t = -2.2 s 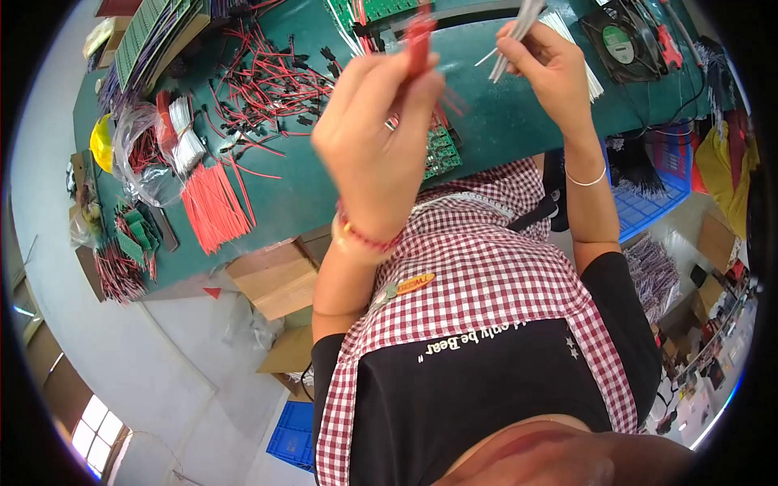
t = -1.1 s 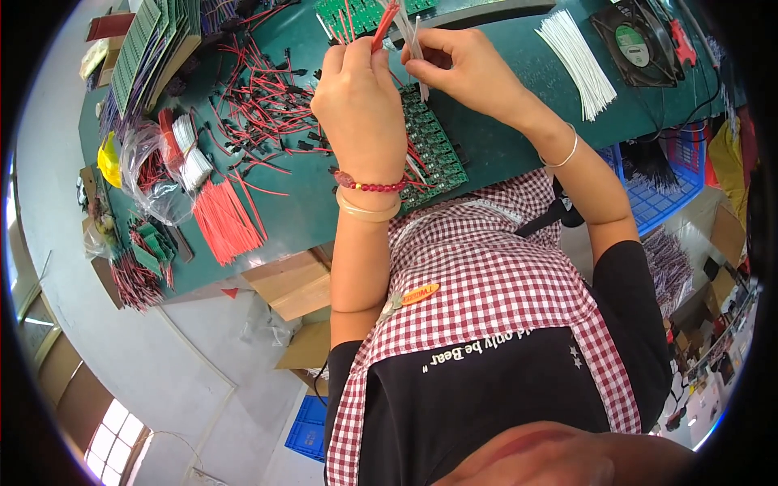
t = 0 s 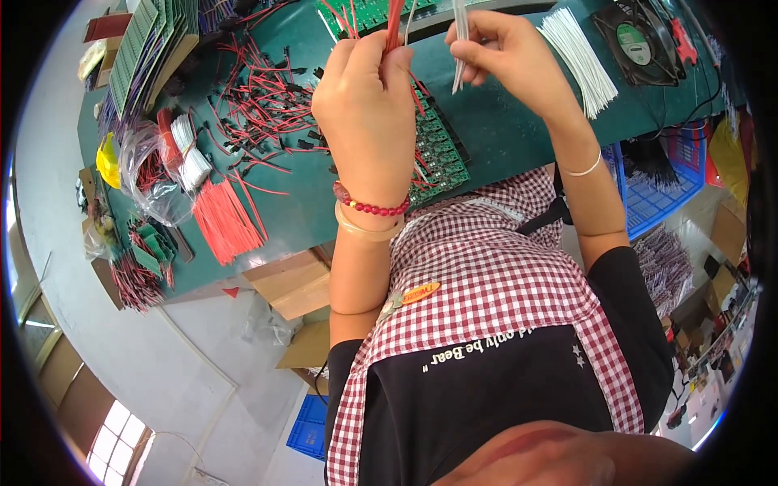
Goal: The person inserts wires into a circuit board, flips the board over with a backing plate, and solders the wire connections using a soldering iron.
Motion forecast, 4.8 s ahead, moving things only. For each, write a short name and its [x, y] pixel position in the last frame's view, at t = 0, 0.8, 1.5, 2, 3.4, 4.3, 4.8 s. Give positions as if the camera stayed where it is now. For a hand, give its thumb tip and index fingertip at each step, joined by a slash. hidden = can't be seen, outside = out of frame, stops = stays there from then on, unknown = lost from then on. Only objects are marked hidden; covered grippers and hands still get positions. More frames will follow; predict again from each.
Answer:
bunch of red wires: [394, 36] [388, 42] [387, 45] [369, 44] [389, 53] [467, 108] [396, 79]
bunch of white wires: [462, 36] [427, 54] [435, 65] [430, 22] [433, 63] [393, 58] [448, 32]
left hand: [402, 49]/[392, 40] [390, 56]/[380, 52] [390, 59]/[381, 59] [381, 53]/[373, 51] [391, 68]/[384, 66] [469, 122]/[455, 103] [400, 89]/[395, 82]
right hand: [452, 48]/[449, 45] [420, 73]/[423, 64] [436, 78]/[434, 69] [425, 13]/[435, 11] [429, 80]/[430, 66] [409, 77]/[425, 72] [444, 28]/[444, 23]

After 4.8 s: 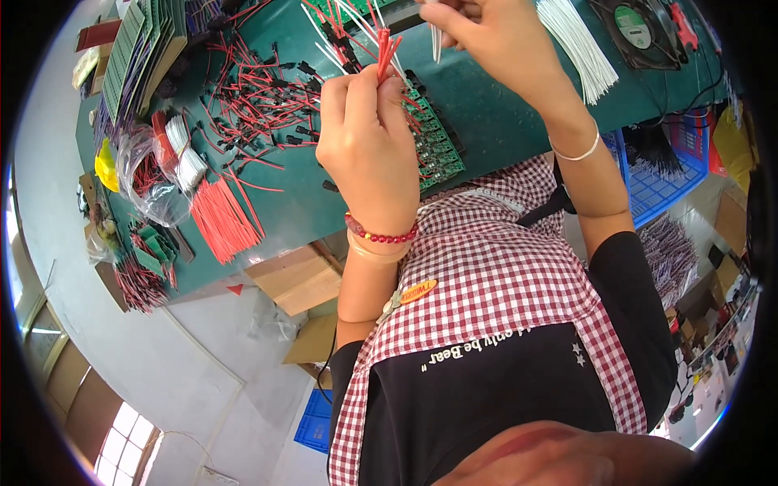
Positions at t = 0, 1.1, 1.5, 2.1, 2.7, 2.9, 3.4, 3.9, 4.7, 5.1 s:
bunch of white wires: [435, 17] [429, 58] [425, 61] [432, 66] [443, 66] [444, 65] [442, 66] [444, 62] [425, 79] [453, 66]
right hand: [431, 12]/[432, 8] [426, 75]/[427, 64] [421, 79]/[424, 67] [430, 80]/[423, 64] [440, 81]/[436, 68] [440, 82]/[436, 69] [436, 85]/[435, 75] [435, 81]/[437, 74] [423, 95]/[422, 77] [445, 86]/[453, 77]

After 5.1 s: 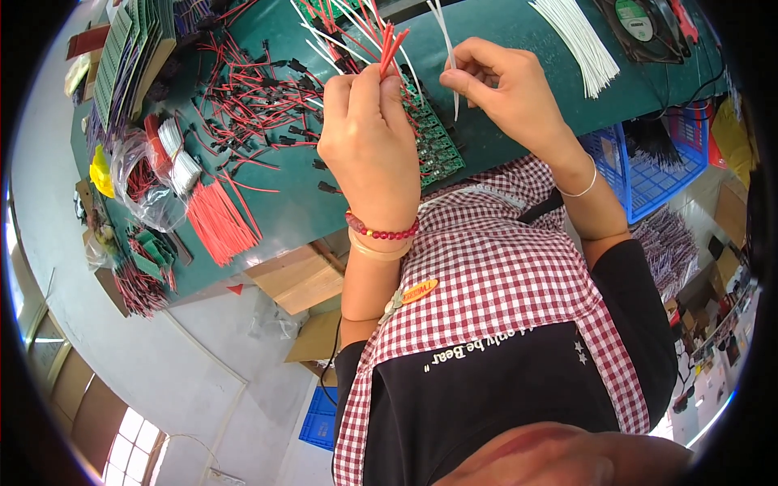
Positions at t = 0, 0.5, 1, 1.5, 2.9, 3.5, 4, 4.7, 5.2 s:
bunch of red wires: [388, 64] [385, 65] [395, 72] [398, 72] [392, 78] [399, 105] [412, 106] [415, 104] [409, 95]
bunch of white wires: [451, 58] [454, 78] [450, 78] [438, 91] [477, 92] [477, 98] [472, 100] [441, 76] [421, 71]
right hand: [443, 79]/[451, 69] [441, 92]/[445, 82] [439, 92]/[444, 80] [431, 109]/[430, 94] [455, 104]/[462, 95] [455, 107]/[460, 97] [452, 107]/[457, 97] [436, 112]/[448, 107] [546, 41]/[555, 29]

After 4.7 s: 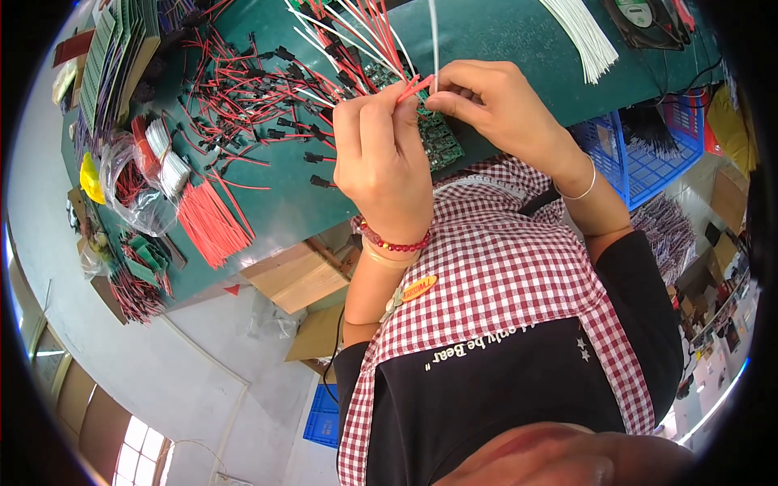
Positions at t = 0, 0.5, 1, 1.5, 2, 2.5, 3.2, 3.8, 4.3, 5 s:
bunch of red wires: [410, 92] [402, 83] [392, 141] [405, 126] [407, 126] [409, 124] [408, 122] [396, 109] [393, 145] [422, 138]
bunch of white wires: [435, 63] [414, 58] [414, 58] [414, 58] [414, 58] [414, 58] [414, 58] [414, 58] [414, 58] hidden
small bunch of white wires: hidden hidden [572, 20] [600, 19] [489, 87] [479, 88] [474, 88] [472, 92] [478, 96] [468, 97]
left hand: [408, 94]/[398, 88] [410, 95]/[398, 88] [423, 132]/[405, 134] [407, 121]/[393, 120] [409, 121]/[397, 118] [408, 123]/[395, 120] [408, 123]/[396, 120] [414, 120]/[398, 116] [431, 147]/[408, 148] [420, 133]/[403, 143]
right hand: [431, 100]/[444, 95] [543, 27]/[552, 14] [573, 18]/[583, 24] [592, 29]/[594, 26] [477, 99]/[474, 91] [468, 102]/[467, 92] [462, 103]/[463, 93] [464, 108]/[467, 97] [466, 108]/[470, 97] [461, 113]/[462, 96]

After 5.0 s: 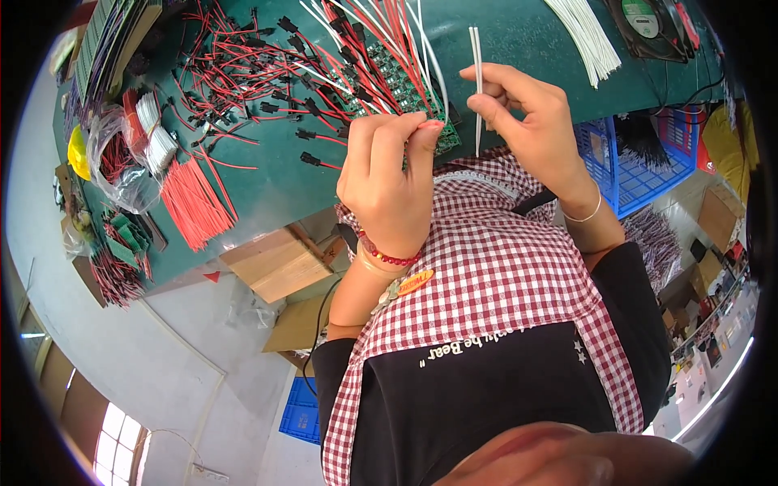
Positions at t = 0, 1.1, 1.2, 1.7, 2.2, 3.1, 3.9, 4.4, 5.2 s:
bunch of red wires: [429, 124] [435, 121] [437, 119] [412, 124] [436, 132] hidden hidden hidden hidden
small bunch of white wires: [479, 87] [504, 99] [503, 100] [494, 99] [486, 116] [455, 86] [545, 55] [542, 35] [542, 35]
left hand: [427, 118]/[408, 127] [435, 118]/[418, 116] [437, 118]/[419, 113] [429, 125]/[406, 122] [437, 130]/[421, 128] [436, 120]/[404, 95] [327, 135]/[319, 128] [340, 111]/[339, 101] [276, 154]/[274, 153]
right hand: [470, 103]/[472, 86] [486, 111]/[490, 103] [485, 112]/[489, 102] [477, 106]/[483, 96] [471, 120]/[480, 109] [443, 110]/[440, 70] [540, 13]/outside outside unknown

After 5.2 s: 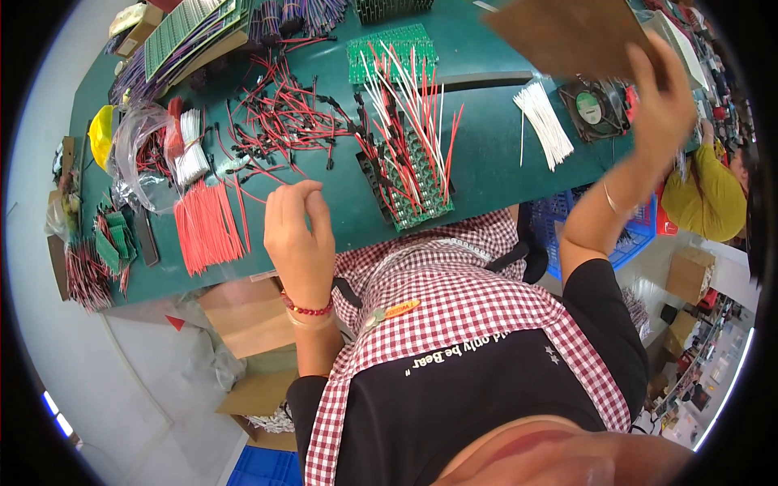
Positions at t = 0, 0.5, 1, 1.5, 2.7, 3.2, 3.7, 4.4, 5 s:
brown backing plate: [574, 32] [524, 160] [478, 182] [424, 168] [414, 169] [410, 167] stops
left hand: [318, 193]/[316, 192] [358, 200]/[356, 199] [414, 243]/[394, 221] [396, 191]/[378, 192] [386, 179]/[371, 187] [380, 175]/[367, 188] [378, 175]/[368, 176] [379, 174]/[358, 160] [377, 170]/[371, 152]
right hand: [628, 49]/[633, 33] [548, 175]/[578, 160] [496, 201]/[484, 168] [458, 178]/[449, 160] [442, 173]/[447, 163] [440, 164]/[435, 158] [436, 159]/[440, 160] stops

